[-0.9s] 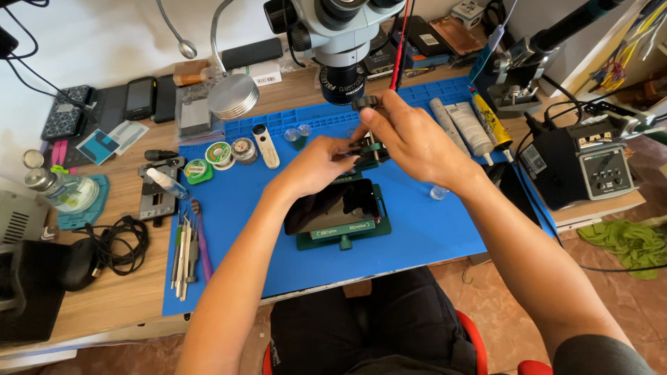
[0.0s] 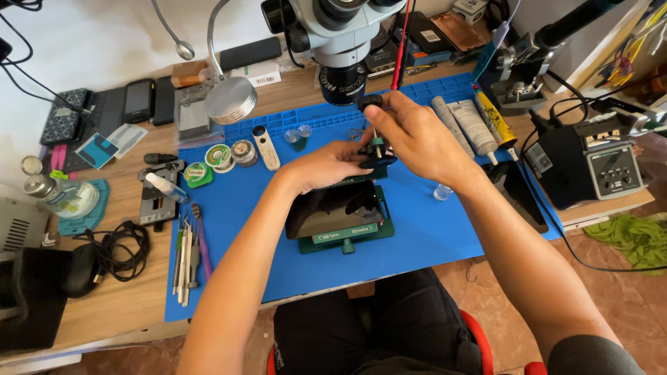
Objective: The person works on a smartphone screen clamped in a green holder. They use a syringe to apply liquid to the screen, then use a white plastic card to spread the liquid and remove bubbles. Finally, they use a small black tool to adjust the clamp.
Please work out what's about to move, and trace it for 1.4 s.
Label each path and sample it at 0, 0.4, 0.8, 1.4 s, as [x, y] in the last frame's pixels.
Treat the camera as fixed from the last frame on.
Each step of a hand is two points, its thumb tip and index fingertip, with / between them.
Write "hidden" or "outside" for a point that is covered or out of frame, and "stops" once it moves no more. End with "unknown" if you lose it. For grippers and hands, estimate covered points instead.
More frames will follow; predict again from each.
left hand: [377, 170]/[382, 150] [375, 171]/[385, 145] [368, 169]/[383, 153] [370, 154]/[384, 130]

